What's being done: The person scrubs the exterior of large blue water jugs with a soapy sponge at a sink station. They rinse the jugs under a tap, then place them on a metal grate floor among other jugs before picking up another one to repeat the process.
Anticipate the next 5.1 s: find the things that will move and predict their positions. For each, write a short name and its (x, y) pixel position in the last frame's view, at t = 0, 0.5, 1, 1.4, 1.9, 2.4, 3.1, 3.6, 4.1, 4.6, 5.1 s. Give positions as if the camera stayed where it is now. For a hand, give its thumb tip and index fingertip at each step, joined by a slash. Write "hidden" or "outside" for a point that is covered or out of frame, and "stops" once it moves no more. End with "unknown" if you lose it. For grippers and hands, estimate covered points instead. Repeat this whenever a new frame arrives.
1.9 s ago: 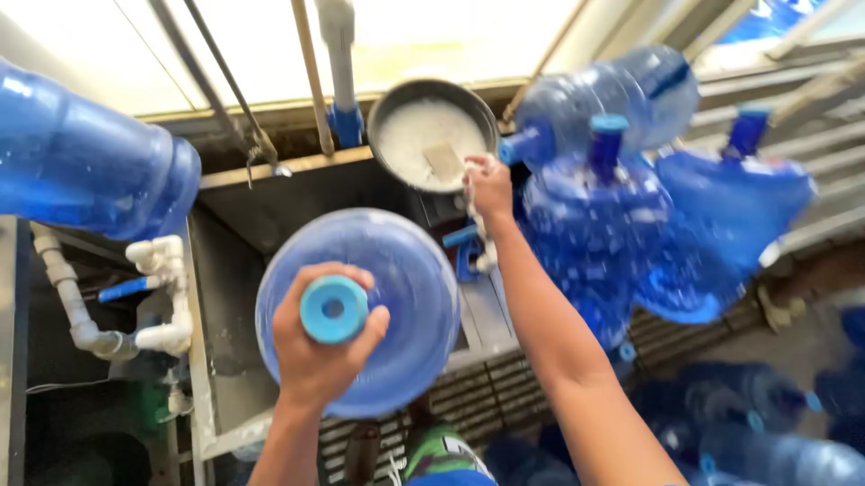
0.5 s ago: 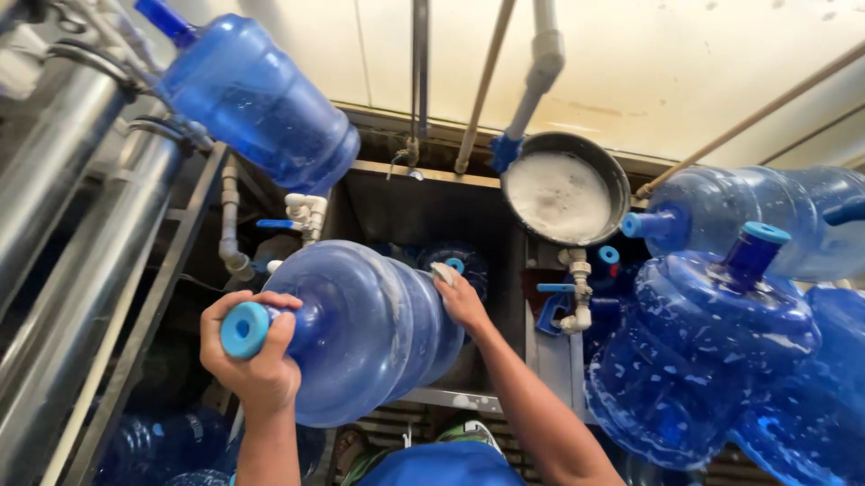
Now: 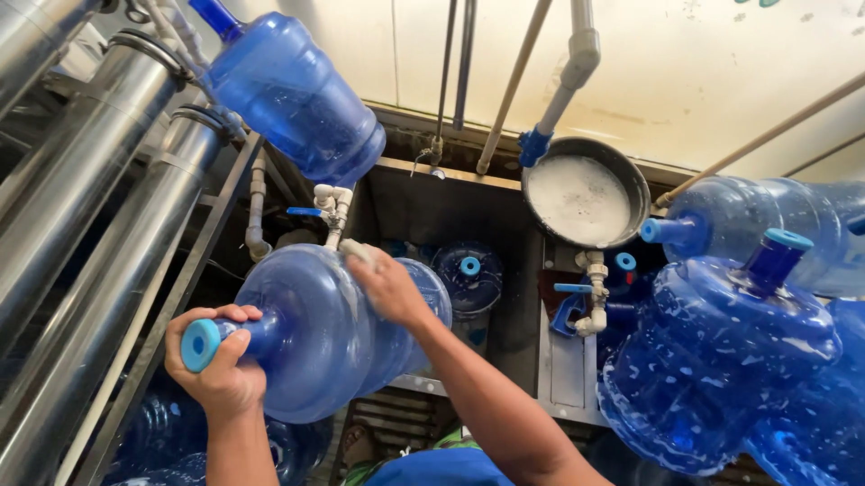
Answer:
large blue water jug with light blue cap: (334, 328) (315, 328) (298, 320) (290, 329) (280, 326) (291, 329) (301, 330) (299, 333) (293, 337) (297, 334) (281, 341)
small soapy sponge: (357, 252) (408, 295) (385, 253) (373, 299) (386, 264) (295, 278) (329, 299) (389, 267) (296, 293) (351, 279) (363, 262)
left hand: (243, 333)/(217, 319) (210, 341)/(184, 335) (212, 346)/(177, 324) (140, 342)/(149, 342) (151, 340)/(152, 334) (184, 343)/(177, 331) (181, 332)/(147, 333) (171, 345)/(127, 347) (163, 371)/(141, 365) (154, 366)/(141, 367) (155, 389)/(134, 377)
right hand: (350, 254)/(338, 255) (400, 308)/(401, 304) (385, 250)/(384, 262) (359, 306)/(362, 288) (381, 261)/(375, 259) (290, 293)/(279, 257) (324, 313)/(322, 289) (385, 267)/(379, 261) (292, 298)/(285, 287) (349, 284)/(346, 268) (350, 266)/(351, 258)

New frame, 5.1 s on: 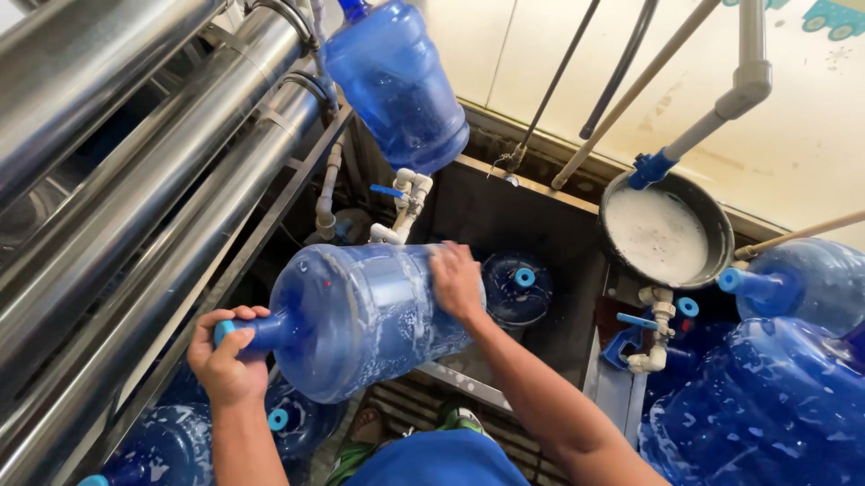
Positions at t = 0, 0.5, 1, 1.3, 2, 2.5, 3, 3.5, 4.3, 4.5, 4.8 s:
large blue water jug with light blue cap: (365, 316) (378, 311) (363, 312) (373, 309) (370, 319) (363, 315) (361, 314) (347, 324) (347, 317) (352, 314) (360, 312)
small soapy sponge: (442, 255) (362, 284) (467, 270) (359, 284) (422, 295) (447, 252) (339, 291) (440, 283) (443, 271) (397, 299) (329, 285)
left hand: (248, 334)/(232, 319) (266, 304)/(249, 308) (248, 301)/(229, 301) (268, 312)/(247, 304) (252, 324)/(232, 317) (247, 335)/(221, 315) (241, 338)/(223, 327) (211, 341)/(207, 336) (212, 336)/(171, 327) (214, 308)/(190, 320) (239, 312)/(214, 301)
right hand: (433, 257)/(431, 249) (360, 297)/(354, 265) (466, 275)/(468, 261) (362, 295)/(350, 267) (419, 300)/(409, 291) (439, 258)/(442, 251) (343, 306)/(330, 271) (438, 288)/(436, 276) (442, 279)/(449, 260) (394, 317)/(407, 281) (330, 299)/(309, 273)

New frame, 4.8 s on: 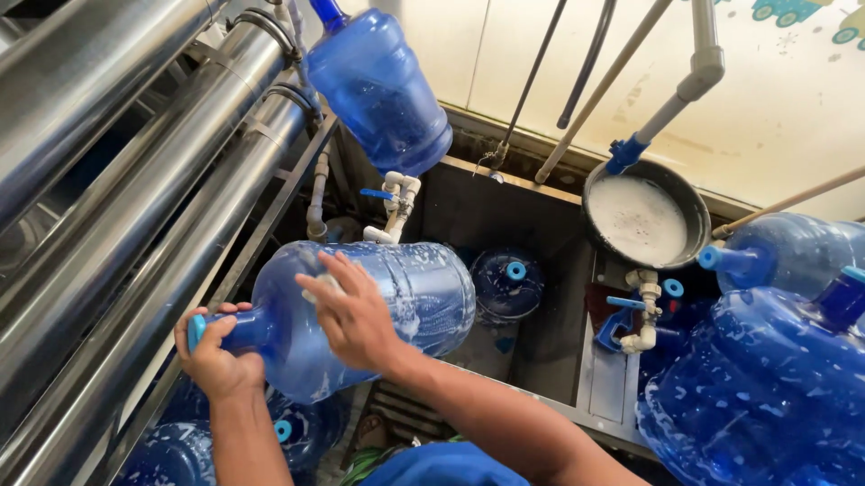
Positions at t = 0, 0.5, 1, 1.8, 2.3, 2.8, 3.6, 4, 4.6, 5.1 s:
large blue water jug with light blue cap: (351, 315) (350, 313) (359, 308) (368, 309) (377, 300) (387, 286) (411, 297) (399, 309) (351, 313) (353, 309)
small soapy sponge: (319, 288) (456, 265) (335, 295) (409, 317) (374, 211) (382, 308) (406, 343) (401, 226) (403, 313) (356, 240)
left hand: (232, 322)/(207, 312) (228, 322)/(203, 308) (230, 313)/(213, 308) (250, 316)/(232, 301) (345, 302)/(313, 279) (343, 267)/(311, 250) (396, 289)/(378, 271) (391, 318)/(379, 298) (219, 309)/(211, 306) (288, 306)/(272, 292)
right hand: (321, 301)/(299, 278) (454, 266)/(457, 250) (330, 311)/(323, 270) (397, 338)/(414, 295) (355, 212)/(351, 209) (389, 321)/(370, 282) (415, 364)/(400, 329) (405, 237)/(386, 229) (395, 313)/(409, 281) (347, 250)/(337, 226)

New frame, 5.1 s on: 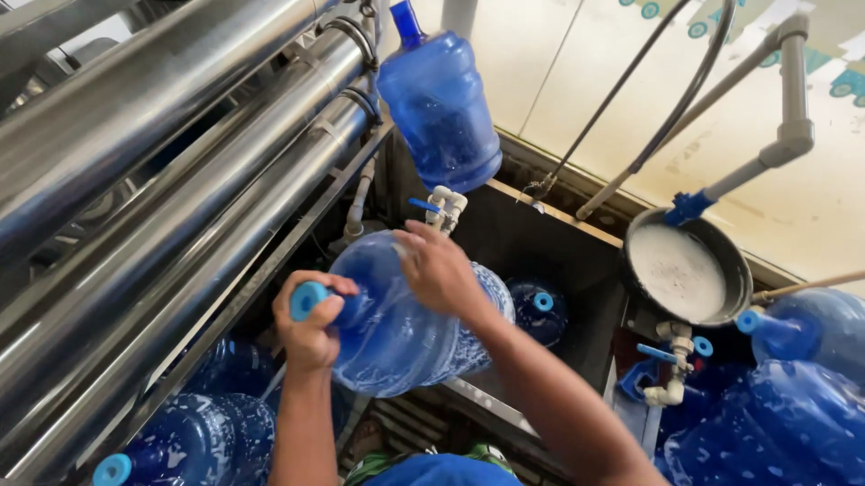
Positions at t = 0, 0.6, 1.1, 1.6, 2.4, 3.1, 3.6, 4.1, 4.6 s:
large blue water jug with light blue cap: (403, 313) (420, 306) (428, 326) (406, 317) (438, 315) (448, 309) (430, 311) (445, 315) (446, 310)
small soapy sponge: (409, 247) (393, 346) (443, 238) (439, 339) (447, 278) (474, 244) (443, 311) (458, 236) (445, 322)
left hand: (344, 300)/(330, 283) (376, 274)/(357, 269) (433, 342)/(416, 323) (316, 276)/(304, 281) (397, 286)/(382, 275) (445, 310)/(434, 290) (360, 270)/(354, 267) (462, 316)/(453, 298) (441, 293)/(426, 282)
right hand: (399, 255)/(393, 231) (392, 358)/(384, 322) (438, 232)/(421, 228) (431, 348)/(451, 311) (441, 294)/(438, 273) (476, 247)/(458, 248) (434, 328)/(451, 287) (450, 244)/(449, 231) (443, 349)/(431, 320)

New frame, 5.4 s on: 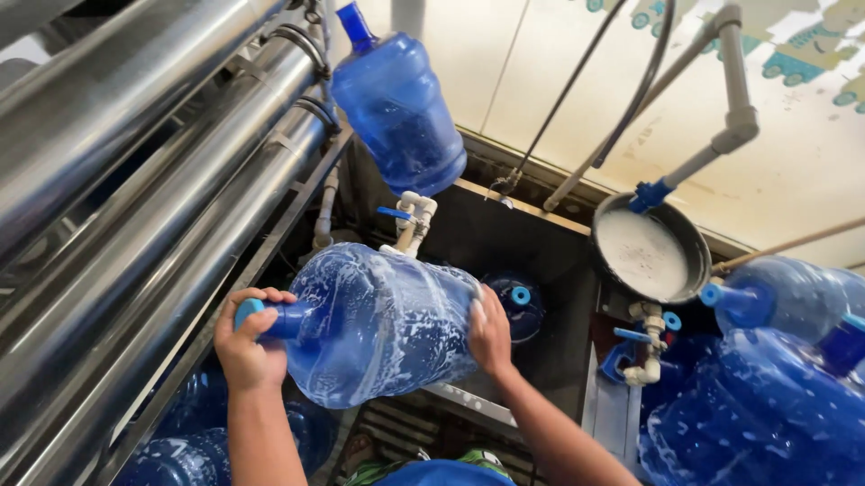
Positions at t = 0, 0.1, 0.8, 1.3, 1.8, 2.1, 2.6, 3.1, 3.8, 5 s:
large blue water jug with light blue cap: (374, 324) (375, 321) (394, 342) (370, 326) (382, 330) (375, 327) (379, 323) (376, 330) (399, 324) (388, 330)
small soapy sponge: (477, 300) (479, 308) (387, 251) (476, 291) (361, 309) (451, 271) (362, 320) (475, 307) (360, 288) (371, 301)
left hand: (277, 311)/(264, 298) (262, 295)/(249, 290) (381, 375)/(363, 344) (250, 329)/(232, 314) (257, 333)/(245, 317) (245, 323)/(235, 321) (249, 315)/(244, 319) (253, 306)/(245, 310) (301, 314)/(286, 301) (270, 319)/(255, 322)
right hand: (477, 304)/(478, 287) (478, 328)/(484, 306) (384, 254)/(367, 244) (476, 299)/(477, 280) (362, 324)/(349, 289) (448, 271)/(445, 263) (351, 336)/(353, 297) (475, 306)/(480, 290) (332, 310)/(333, 304) (368, 309)/(366, 276)

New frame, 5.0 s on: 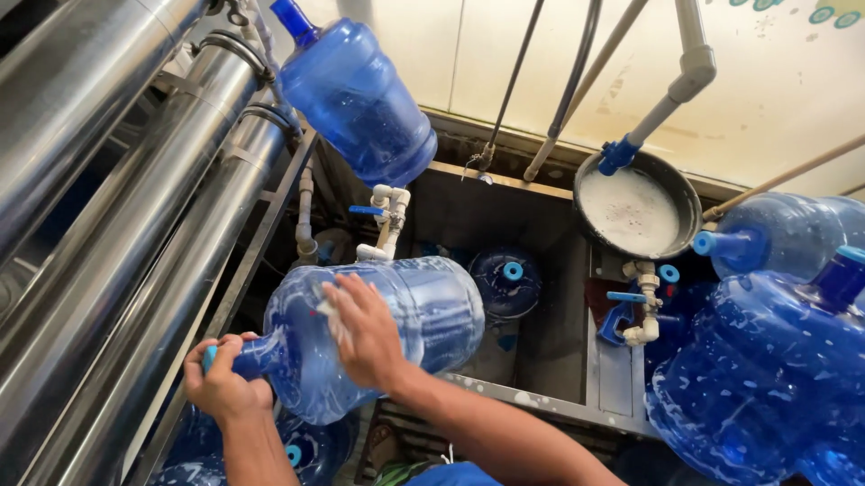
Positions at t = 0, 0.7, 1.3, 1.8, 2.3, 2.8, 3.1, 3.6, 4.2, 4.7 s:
large blue water jug with light blue cap: (362, 332) (355, 340) (365, 342) (366, 337) (360, 332) (364, 330) (364, 330) (353, 331) (350, 331) (341, 338)
small soapy sponge: (333, 309) (446, 312) (314, 303) (333, 300) (443, 271) (406, 320) (316, 299) (474, 291) (313, 296) (453, 271)
left hand: (236, 341)/(220, 346) (200, 351)/(202, 352) (297, 374)/(277, 364) (306, 386)/(285, 377) (242, 385)/(211, 372) (235, 324)/(235, 335) (261, 338)/(234, 323) (208, 330)/(213, 332) (244, 331)/(222, 319) (196, 359)/(180, 345)
right hand: (330, 318)/(324, 284) (443, 319)/(456, 293) (305, 312)/(296, 311) (323, 296)/(317, 285) (443, 286)/(430, 261) (399, 323)/(402, 292) (312, 308)/(298, 297) (475, 294)/(469, 295) (302, 303)/(289, 276) (451, 277)/(454, 256)

